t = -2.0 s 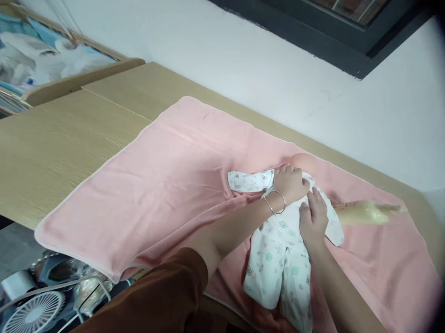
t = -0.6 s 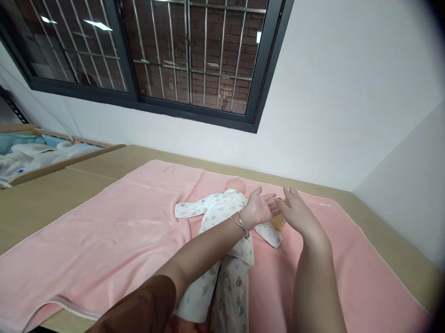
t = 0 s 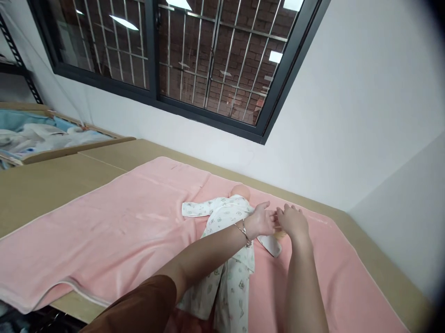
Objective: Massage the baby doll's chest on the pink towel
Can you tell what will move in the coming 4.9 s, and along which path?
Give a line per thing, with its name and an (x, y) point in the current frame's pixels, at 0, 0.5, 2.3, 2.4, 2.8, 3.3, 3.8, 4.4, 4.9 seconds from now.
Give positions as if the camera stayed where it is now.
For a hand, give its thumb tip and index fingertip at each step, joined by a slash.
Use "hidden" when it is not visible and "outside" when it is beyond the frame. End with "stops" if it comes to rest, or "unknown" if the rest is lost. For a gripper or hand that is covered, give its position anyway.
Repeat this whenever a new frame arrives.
left hand: (269, 204)/(282, 211) (234, 218)/(250, 221) unknown
right hand: (280, 209)/(282, 212) (277, 216)/(281, 207) (176, 324)/(191, 253) (187, 299)/(200, 237) (205, 263)/(216, 221) (209, 230)/(218, 200) (232, 216)/(235, 196) (233, 214)/(232, 204) (232, 212)/(232, 202)

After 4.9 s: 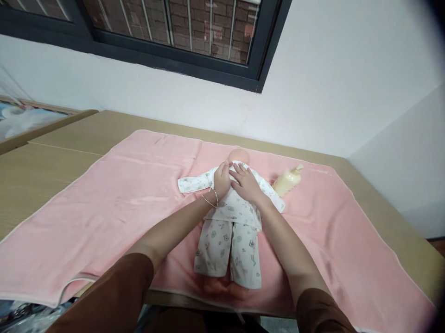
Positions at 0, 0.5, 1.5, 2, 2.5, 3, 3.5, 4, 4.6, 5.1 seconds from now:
left hand: (226, 164)/(233, 165) (227, 165)/(234, 167) (237, 173)/(240, 168) (232, 174)/(232, 168) (235, 176)/(236, 174) (236, 176)/(237, 168) (235, 176)/(234, 172) (236, 176)/(238, 171) (235, 176)/(235, 168) (236, 176)/(235, 168)
right hand: (231, 181)/(229, 170) (234, 178)/(232, 169) (238, 177)/(241, 168) (239, 176)/(243, 169) (239, 177)/(240, 171) (241, 178)/(241, 167) (240, 178)/(243, 172) (241, 178)/(241, 169) stops

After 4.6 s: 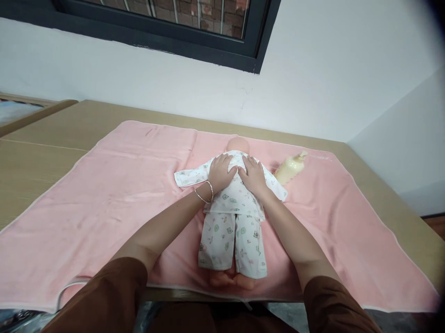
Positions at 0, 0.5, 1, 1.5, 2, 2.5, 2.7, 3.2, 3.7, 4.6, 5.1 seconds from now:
left hand: (234, 166)/(234, 157) (235, 166)/(234, 157) (235, 167)/(234, 158) (233, 168)/(233, 166) (234, 166)/(237, 160) (234, 167)/(233, 158) (234, 167)/(233, 157) (234, 168)/(233, 164) (233, 166)/(233, 158) (233, 166)/(233, 157) (233, 168)/(232, 169)

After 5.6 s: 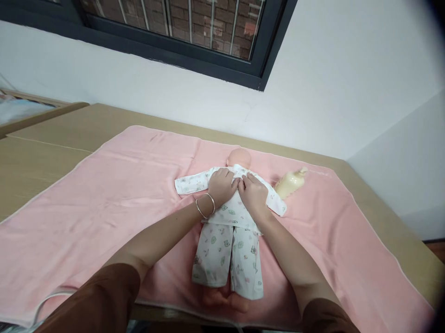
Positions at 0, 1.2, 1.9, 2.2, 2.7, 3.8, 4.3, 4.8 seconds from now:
left hand: (236, 178)/(234, 177) (236, 179)/(235, 175) (234, 176)/(234, 168) (230, 175)/(234, 167) (231, 175)/(236, 167) (229, 167)/(231, 161) (276, 161)/(294, 168) (270, 168)/(289, 175)
right hand: (242, 179)/(241, 175) (242, 179)/(239, 172) (247, 177)/(243, 170) (248, 176)/(245, 166) (240, 180)/(240, 166) (231, 192)/(233, 175) (298, 177)/(297, 164) (299, 176)/(294, 169)

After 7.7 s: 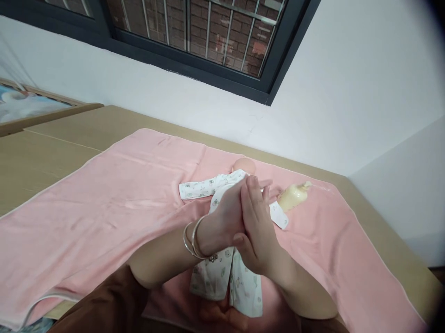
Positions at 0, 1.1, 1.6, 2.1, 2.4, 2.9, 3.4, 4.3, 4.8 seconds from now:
left hand: (249, 173)/(273, 182) (239, 166)/(244, 171) (233, 176)/(239, 180) (232, 177)/(239, 178) (233, 177)/(238, 177) (236, 178)/(239, 175) (235, 178)/(239, 175) (234, 179)/(239, 176) (243, 185)/(245, 178)
right hand: (231, 240)/(246, 192) (238, 192)/(235, 182) (240, 190)/(244, 178) (236, 193)/(233, 180) (239, 192)/(247, 180) (238, 192)/(248, 180) (237, 191)/(242, 180) (234, 194)/(241, 181) (244, 185)/(249, 176)

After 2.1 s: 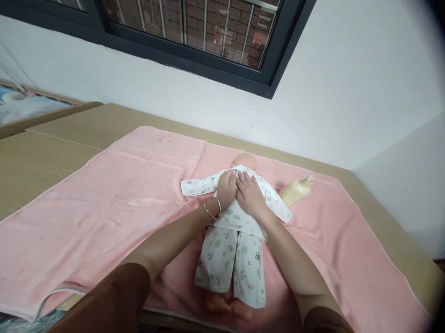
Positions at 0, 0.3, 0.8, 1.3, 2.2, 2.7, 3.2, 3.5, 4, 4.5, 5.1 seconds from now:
left hand: (233, 172)/(240, 174) (234, 172)/(239, 172) (237, 174)/(240, 171) (236, 173)/(240, 170) (235, 175)/(240, 172) (244, 180)/(246, 173) stops
right hand: (237, 189)/(234, 176) (240, 188)/(248, 175) (239, 188)/(249, 176) (238, 187)/(243, 175) (235, 190)/(242, 177) (246, 181)/(250, 171) (249, 178)/(253, 175) (249, 178)/(251, 173) (249, 181)/(251, 177) (248, 182)/(250, 176) (249, 181)/(250, 172)

